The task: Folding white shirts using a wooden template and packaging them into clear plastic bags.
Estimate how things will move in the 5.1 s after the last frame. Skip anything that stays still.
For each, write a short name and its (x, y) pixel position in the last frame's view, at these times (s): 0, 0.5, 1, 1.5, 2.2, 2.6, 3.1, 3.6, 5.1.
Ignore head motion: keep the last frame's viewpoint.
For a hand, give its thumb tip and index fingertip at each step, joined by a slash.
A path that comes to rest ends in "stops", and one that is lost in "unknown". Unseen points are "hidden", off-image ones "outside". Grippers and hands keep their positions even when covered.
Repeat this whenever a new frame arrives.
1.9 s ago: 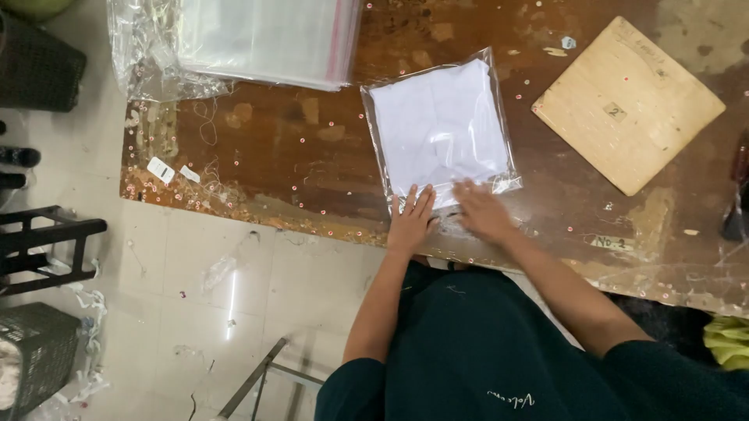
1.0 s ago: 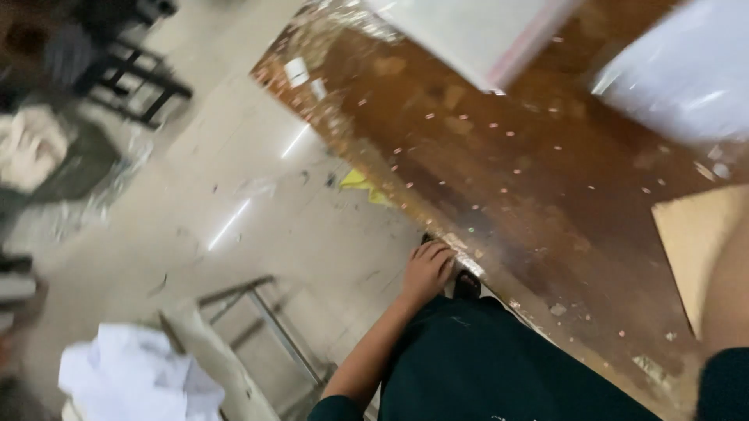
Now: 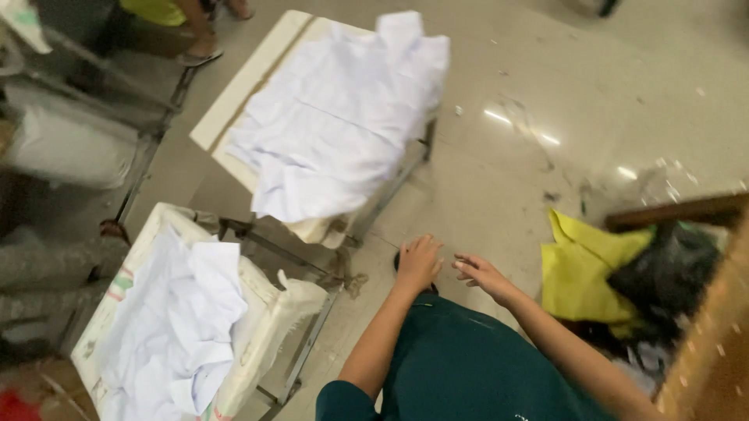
white collared shirt: (339, 123) (339, 123) (346, 124) (342, 109) (338, 83) (395, 49) (570, 169) outside outside
left hand: (441, 260)/(441, 245) (362, 189)/(357, 195) (358, 174)/(357, 182) (340, 153)/(340, 159) (277, 73)/(281, 75) outside (526, 60)/(524, 64) (661, 342)/(685, 353) outside
right hand: (455, 261)/(455, 257) (422, 110)/(428, 114) (421, 92)/(422, 103) (412, 48)/(403, 58) (416, 1)/outside (481, 8)/outside (671, 236)/(662, 232) outside outside

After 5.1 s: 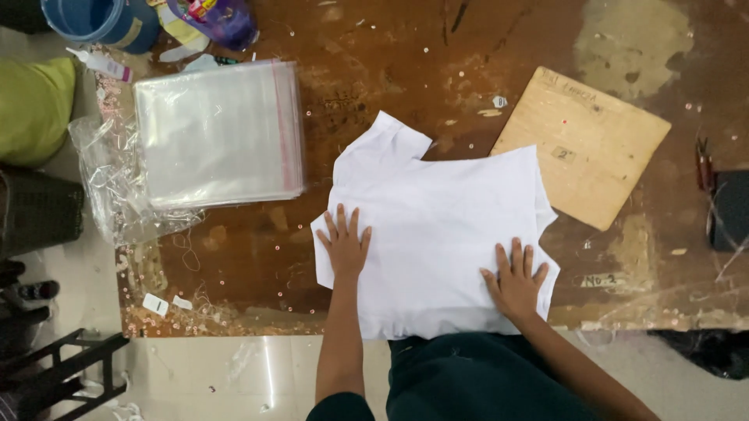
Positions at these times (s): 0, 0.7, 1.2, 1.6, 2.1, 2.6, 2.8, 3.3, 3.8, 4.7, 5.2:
white collared shirt: (435, 234) (431, 228) (434, 222) (433, 220) (428, 224) (426, 227) (437, 287) (437, 235) (437, 235) (457, 239) (448, 217)
wooden folding board: (585, 145) (585, 145) (585, 145) (585, 145) (578, 137) (471, 184) (436, 199) (371, 234) (370, 232) (357, 222) (357, 222)
left hand: (369, 226)/(357, 208) (382, 211)/(367, 194) (385, 213)/(371, 194) (384, 203)/(370, 184) (379, 288)/(366, 268) (345, 288)/(344, 280) (313, 289)/(316, 278) (302, 291)/(292, 277) (297, 313)/(288, 303) (372, 331)/(369, 315) (382, 303)/(380, 289)
right hand: (485, 269)/(499, 243) (436, 137)/(432, 132) (595, 171)/(618, 145) (495, 203)/(502, 181) (599, 175)/(628, 199) unknown

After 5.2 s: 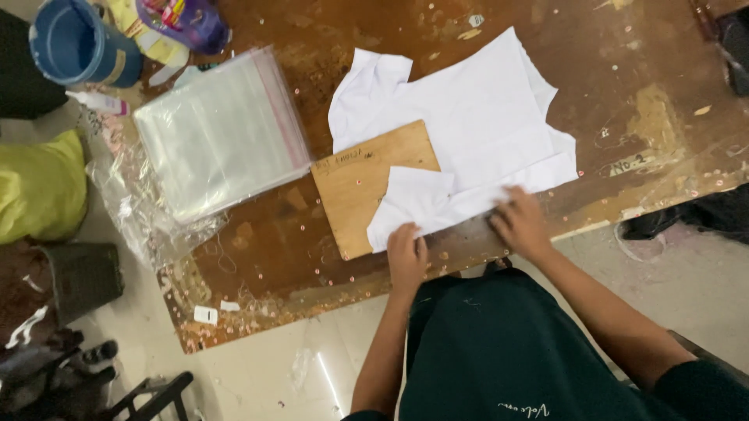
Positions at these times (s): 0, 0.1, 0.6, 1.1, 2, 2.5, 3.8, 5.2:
white collared shirt: (462, 134) (464, 134) (455, 128) (464, 129) (457, 158) (445, 157) (450, 157) (363, 179)
wooden folding board: (372, 187) (372, 187) (372, 187) (372, 187) (372, 187) (372, 187) (372, 187) (373, 161)
left hand: (420, 236)/(415, 223) (428, 242)/(420, 222) (401, 206)/(395, 199) (358, 76)/(330, 76) (371, 165)/(360, 161) (370, 204)/(373, 204) (565, 175)/(560, 153) (364, 260)/(365, 269)
right hand: (494, 214)/(497, 197) (483, 226)/(482, 204) (546, 149)/(555, 128) (486, 52)/(484, 41) (426, 139)/(424, 123) (440, 176)/(425, 173) (538, 80)/(541, 71) (388, 134)/(377, 120)

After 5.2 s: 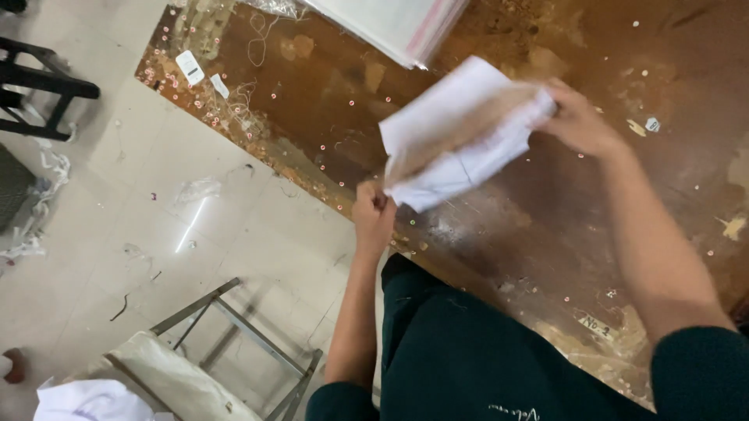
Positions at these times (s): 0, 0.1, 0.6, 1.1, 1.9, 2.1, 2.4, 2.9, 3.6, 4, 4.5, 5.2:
white collared shirt: (462, 134) (484, 150) (487, 180) (489, 178) (500, 178) (506, 176) (505, 178) (495, 182) (523, 190) (495, 162) (505, 130) (494, 131)
wooden folding board: (468, 129) (512, 207) (497, 244) (499, 242) (521, 275) (554, 321) (633, 245) (667, 160) stops
left hand: (391, 192)/(382, 198) (403, 219)/(401, 227) (445, 253)/(441, 241) (454, 240)/(439, 230) (471, 163)/(477, 145) (470, 169)/(477, 149) (453, 214)/(437, 193) (477, 228)/(446, 223) (484, 200)/(473, 163) (454, 173)/(443, 138) (486, 196)/(493, 172) (400, 14)/(401, 13)
right hand: (528, 128)/(529, 107) (565, 152)/(553, 130) (558, 202)/(559, 190) (549, 195)/(553, 193) (533, 308)/(527, 310) (590, 379)/(581, 380) (620, 317)/(622, 314) (533, 176)/(549, 164) (538, 216)/(565, 184) (529, 199)/(530, 174) (475, 159)/(479, 166) (490, 152)/(491, 169)

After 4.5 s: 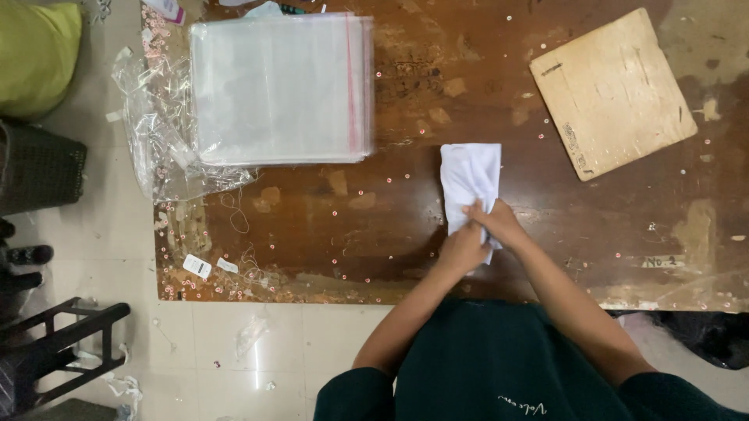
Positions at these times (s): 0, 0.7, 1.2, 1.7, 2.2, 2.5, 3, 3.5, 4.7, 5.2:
white collared shirt: (470, 193) (462, 192) (472, 205) (554, 234) (611, 265) (619, 248) (580, 283) (522, 225) (518, 212) (519, 222)
clear plastic bag: hidden (280, 88) (282, 91) (441, 204) (445, 223) (446, 211) (515, 221) (513, 198) (526, 218) (516, 223)
left hand: (491, 247)/(483, 220) (331, 142)/(330, 141) (329, 136)/(328, 137) (455, 254)/(449, 254) (529, 258)/(520, 232) (517, 224)/(512, 201) (554, 263)/(568, 256) (607, 284)/(612, 271) (633, 329)/(644, 315) (538, 279)/(523, 262)
right hand: (461, 218)/(468, 215) (469, 200)/(479, 211) (478, 209)/(485, 219) (554, 237)/(556, 247) (606, 268)/(611, 280) (614, 254)/(616, 254) (574, 284)/(567, 270) (538, 263)/(541, 254) (509, 238)/(512, 219) (518, 265)/(521, 234)

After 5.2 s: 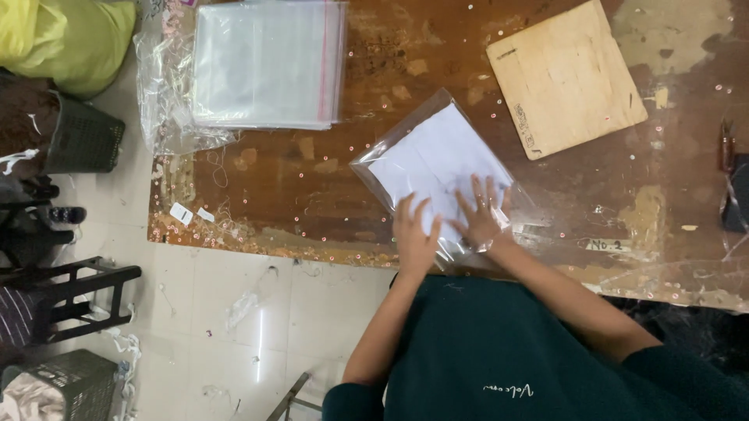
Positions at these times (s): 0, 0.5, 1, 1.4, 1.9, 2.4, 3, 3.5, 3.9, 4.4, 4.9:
white collared shirt: (439, 170) (438, 170) (456, 147) (454, 152) (457, 148) (453, 134) (456, 141) stops
clear plastic bag: (439, 173) (441, 173) (457, 150) (457, 154) (459, 152) (456, 147) (458, 158) (457, 163) (454, 153) (464, 152) (459, 147)
thin adhesive backing strip: hidden hidden hidden hidden hidden hidden hidden (467, 230) (600, 189) hidden hidden
left hand: (442, 216)/(430, 200) (417, 220)/(406, 224) (478, 180)/(475, 157) (436, 227)/(408, 198) (423, 222)/(410, 204) (418, 228)/(415, 218) (424, 230)/(423, 224) (420, 226)/(430, 232) (400, 213)/(407, 216) (429, 236)/(443, 217) (420, 230)/(419, 228)
right hand: (450, 221)/(455, 191) (446, 244)/(439, 218) (489, 188)/(467, 184) (487, 234)/(489, 218) (486, 223)/(499, 198) (481, 225)/(494, 195) (456, 248)/(452, 233) (429, 248)/(429, 245) (592, 187)/(593, 184) (550, 202)/(560, 183) (525, 220)/(522, 209)

